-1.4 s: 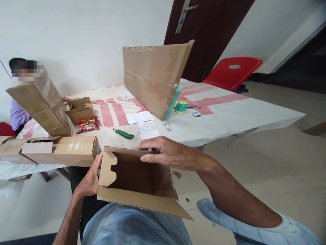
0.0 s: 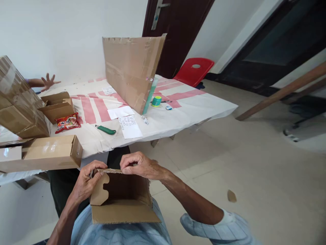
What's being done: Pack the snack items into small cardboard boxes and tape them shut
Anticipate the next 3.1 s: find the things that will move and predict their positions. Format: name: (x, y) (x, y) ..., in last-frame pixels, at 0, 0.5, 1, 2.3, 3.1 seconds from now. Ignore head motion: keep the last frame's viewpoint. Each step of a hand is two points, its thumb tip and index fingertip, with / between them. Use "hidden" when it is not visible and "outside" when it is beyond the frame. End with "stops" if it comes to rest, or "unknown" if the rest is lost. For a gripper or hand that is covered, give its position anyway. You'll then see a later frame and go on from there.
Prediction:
left hand: (103, 171)/(106, 171) (105, 171)/(108, 172) (105, 175)/(111, 176) (105, 176)/(110, 177) (106, 182)/(112, 182)
right hand: (120, 173)/(125, 175) (123, 173)/(125, 177) (123, 172)/(128, 176) (152, 114)/(151, 116) (142, 126)/(144, 130)

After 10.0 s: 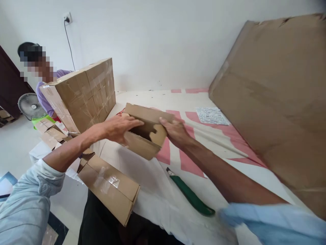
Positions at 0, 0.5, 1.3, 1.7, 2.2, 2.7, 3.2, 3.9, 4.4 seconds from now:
open empty cardboard box: (147, 131) (121, 119) (122, 107) (122, 104) (121, 110) stops
small taped cardboard box: (110, 187) (110, 187) (110, 187) (110, 187) (115, 188) (147, 190) (146, 188) (143, 190) (151, 190)
green utility knife: (191, 194) (191, 194) (191, 194) (191, 194) (191, 194) (193, 202) (190, 196) (184, 186) (164, 221)
left hand: (127, 142)/(142, 124) (115, 125)/(116, 128) (120, 109)/(120, 109) (125, 110)/(127, 99) (88, 193)/(118, 168) (130, 204)/(136, 159) (121, 204)/(117, 158) (122, 214)/(113, 170) (121, 219)/(114, 172)
right hand: (157, 118)/(157, 122) (161, 156)/(158, 150) (188, 194)/(184, 183) (190, 194)/(184, 183) (189, 199)/(185, 187) (190, 201)/(185, 189) (191, 203)/(185, 191) (201, 194)/(196, 182) (189, 193)/(188, 188)

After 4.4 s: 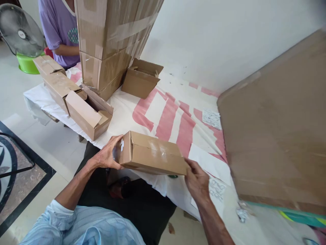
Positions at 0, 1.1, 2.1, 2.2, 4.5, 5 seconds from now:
left hand: (123, 169)/(125, 135) (145, 180)/(145, 137) stops
right hand: (182, 162)/(179, 159) (143, 142)/(145, 145) (146, 138)/(147, 146) (145, 139)/(147, 145) (232, 189)/(224, 191) (223, 184)/(215, 186)

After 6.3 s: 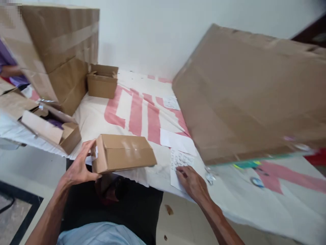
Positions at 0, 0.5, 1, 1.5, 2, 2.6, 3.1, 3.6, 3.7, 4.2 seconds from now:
small taped cardboard box: (124, 154) (119, 157) (118, 161) (114, 157) (137, 164) (126, 158) stops
green utility knife: (139, 145) (139, 145) (139, 145) (139, 145) (139, 145) (139, 145) (159, 145) (139, 151) (134, 149) (177, 145)
left hand: (99, 174)/(96, 140) (108, 182)/(102, 141) (118, 184)/(108, 142) (98, 175)/(93, 142) (120, 189)/(111, 152) (102, 177)/(95, 152) (105, 178)/(99, 156) (105, 179)/(101, 151) (104, 178)/(101, 151) (103, 176)/(100, 145)
right hand: (176, 171)/(175, 170) (148, 156)/(146, 157) (110, 154)/(114, 155) (132, 144)/(130, 147) (158, 148)/(157, 146) (149, 159)/(146, 155) (159, 147)/(156, 147) (135, 151)/(133, 155) (131, 150)/(130, 151) (173, 144)/(175, 144)

